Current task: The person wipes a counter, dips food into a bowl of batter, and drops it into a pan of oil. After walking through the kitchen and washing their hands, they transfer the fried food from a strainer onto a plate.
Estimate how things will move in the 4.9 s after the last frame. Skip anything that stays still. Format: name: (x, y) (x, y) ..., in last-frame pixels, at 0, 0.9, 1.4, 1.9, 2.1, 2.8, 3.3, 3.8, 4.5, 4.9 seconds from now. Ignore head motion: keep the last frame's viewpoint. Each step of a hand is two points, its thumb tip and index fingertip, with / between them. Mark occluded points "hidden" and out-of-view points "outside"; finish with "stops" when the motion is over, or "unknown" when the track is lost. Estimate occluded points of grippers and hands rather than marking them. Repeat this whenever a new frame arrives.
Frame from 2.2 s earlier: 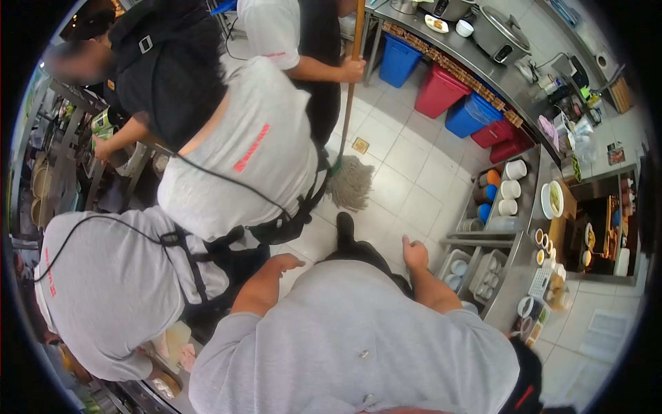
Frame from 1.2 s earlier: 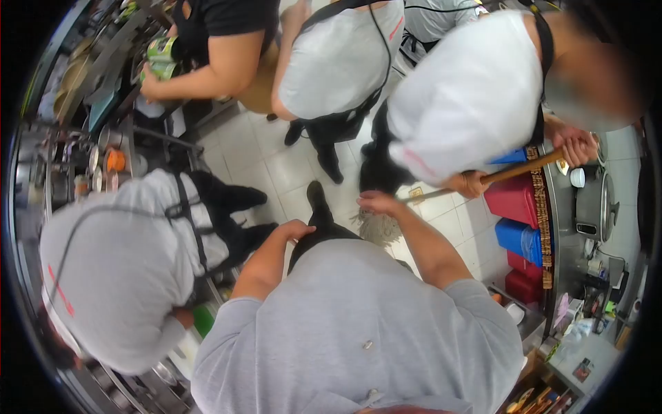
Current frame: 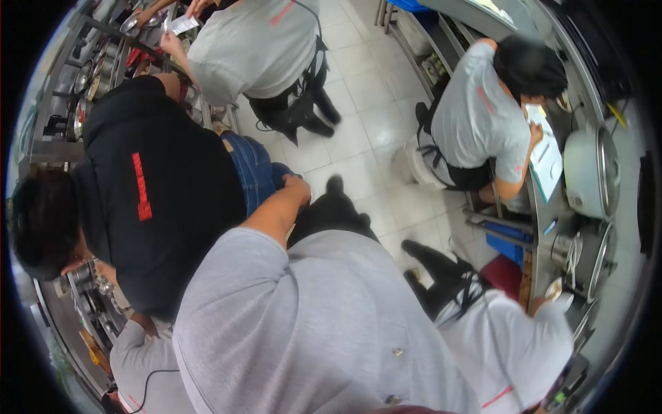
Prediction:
left hand: (302, 199)/(301, 191) (280, 112)/(270, 123) (274, 113)/(258, 129) (305, 5)/(299, 6) (302, 11)/(301, 15) outside outside outside outside outside
right hand: (414, 246)/(410, 248) (342, 10)/(341, 17) outside outside outside outside outside outside outside outside

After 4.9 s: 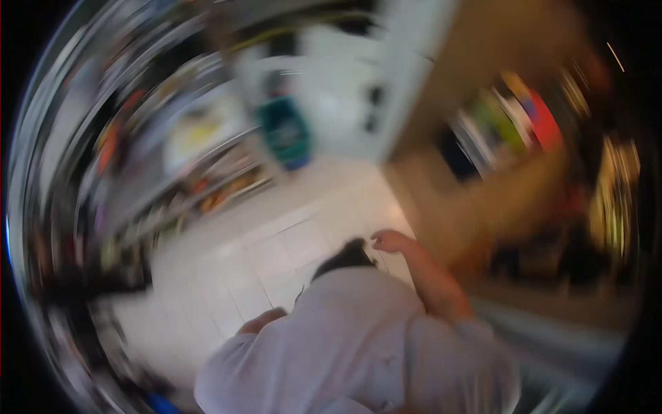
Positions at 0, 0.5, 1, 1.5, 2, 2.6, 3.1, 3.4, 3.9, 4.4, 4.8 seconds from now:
white rectangular plate: hidden hidden hidden (623, 235) (623, 235) (623, 235) (623, 235) (619, 241) (625, 231) (617, 202) (582, 189)
left hand: (284, 303)/(289, 306) (412, 132)/(409, 139) (509, 161)/(499, 164) (569, 177)/(567, 177) (560, 168)/(558, 167) (608, 185)/(606, 186) (626, 225)/(624, 227) (622, 232)/(622, 230) (630, 223)/(628, 224) (626, 198)/(626, 203) (594, 195)/(592, 196)
right hand: (373, 248)/(373, 239) (483, 261)/(481, 265) (540, 218)/(539, 220) (545, 226)/(543, 225) (574, 195)/(572, 197) (565, 204)/(563, 206) (564, 185)/(563, 187) (573, 159)/(572, 159) (562, 165)/(560, 166) (577, 172)/(572, 173) (584, 175)/(581, 180)

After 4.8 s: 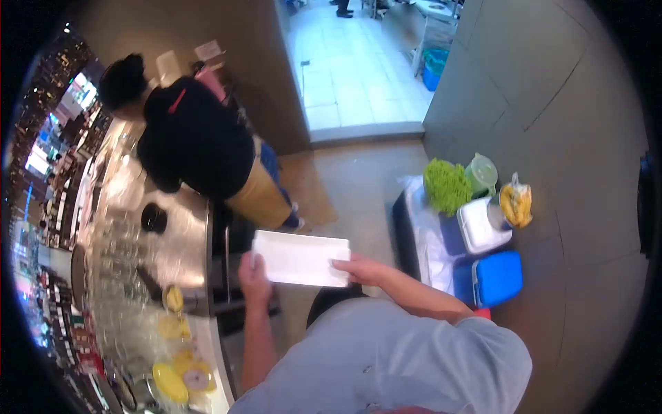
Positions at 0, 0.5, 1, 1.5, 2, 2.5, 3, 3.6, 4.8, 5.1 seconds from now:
white rectangular plate: (301, 259) (398, 119) (388, 63) (373, 39) (350, 11) (354, 11) (355, 4) outside outside outside
left hand: (260, 255)/(264, 253) (362, 98)/(363, 107) (314, 108)/(314, 115) (316, 51)/(316, 55) (318, 27)/(317, 30) (311, 17)/(309, 20) outside outside outside outside
right hand: (334, 261)/(324, 260) (412, 123)/(412, 123) (396, 60)/(399, 63) (376, 36)/(378, 40) (355, 5)/(357, 7) (356, 8)/(358, 10) (355, 4)/(355, 5) outside stops

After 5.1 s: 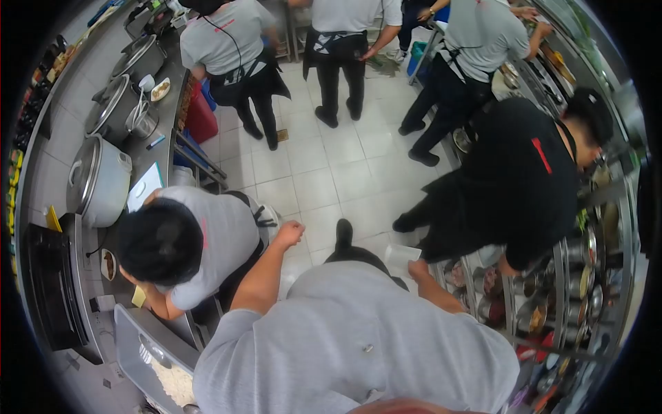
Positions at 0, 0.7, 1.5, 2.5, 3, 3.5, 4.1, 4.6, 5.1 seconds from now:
white rectangular plate: (402, 259) (346, 119) (346, 92) hidden hidden (344, 63) (387, 67) (399, 53) (377, 20)
left hand: (303, 230)/(302, 235) (270, 166)/(267, 168) (269, 78)/(265, 84) (291, 58)/(295, 62) (289, 55)/(293, 61) (306, 54)/(309, 59) (304, 45)/(301, 50) (325, 43)/(322, 49) outside
right hand: (409, 261)/(411, 262) (356, 116)/(361, 120) (352, 94)/(354, 98) (302, 46)/(305, 50) (308, 58)/(310, 62) (347, 63)/(350, 70) (387, 67)/(390, 75) (404, 52)/(407, 58) (383, 19)/(386, 23)

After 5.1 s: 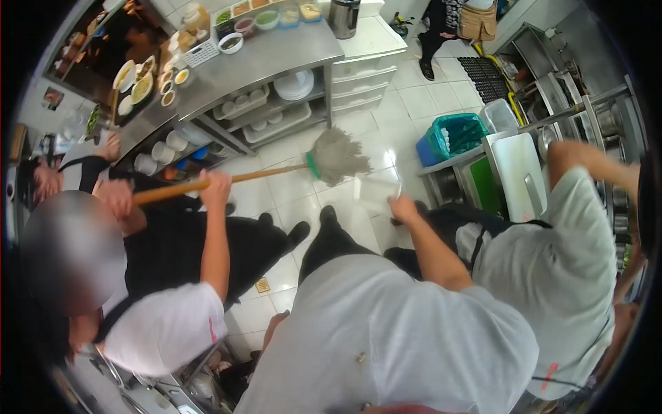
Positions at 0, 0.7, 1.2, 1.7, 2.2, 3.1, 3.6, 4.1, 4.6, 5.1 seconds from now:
white rectangular plate: (378, 194) (432, 114) (456, 45) (477, 7) outside (502, 23) (527, 35) (550, 39) (557, 39) (570, 52)
left hand: (200, 171)/(206, 181) (335, 126)/(332, 137) (418, 24)/(414, 38) (466, 8)/(469, 16) outside/(477, 1) (505, 22)/(501, 20) (527, 30)/(524, 29) (547, 27)/(545, 30) (555, 28)/(553, 31) (567, 41)/(566, 44)
right hand: (391, 199)/(396, 199) (440, 116)/(440, 123) (466, 46)/(464, 54) (491, 1)/(492, 7) outside (522, 18)/(521, 21) (541, 30)/(538, 33) (567, 51)/(568, 54) (586, 77)/(586, 79) (587, 87)/(587, 86)

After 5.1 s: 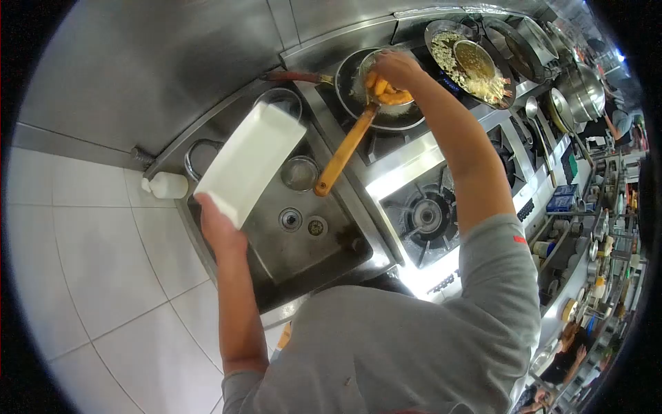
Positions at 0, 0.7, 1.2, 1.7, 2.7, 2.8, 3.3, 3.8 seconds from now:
white rectangular plate: (250, 164) (302, 117) (303, 120) (291, 126) (295, 131) (294, 134) (292, 135) (291, 138)
golden fried food piece: (376, 82) (321, 83) (325, 86) (312, 92) (310, 108) (309, 109) (305, 112) (306, 115)
golden fried food piece: hidden hidden hidden (400, 72) (314, 96) (313, 98) (309, 101) (310, 103)
left hand: (197, 195)/(213, 184) (272, 133)/(284, 128) (268, 139)/(280, 134) (258, 148)/(270, 143) (264, 153)/(276, 147) (264, 156)/(276, 151) (259, 158)/(271, 152) (258, 163)/(271, 155)
right hand: (388, 71)/(379, 68) (331, 86)/(339, 84) (358, 63)/(364, 62) (407, 73)/(402, 67) (308, 80)/(314, 74) (336, 46)/(341, 43) (389, 73)/(389, 69) (387, 74)/(394, 68)

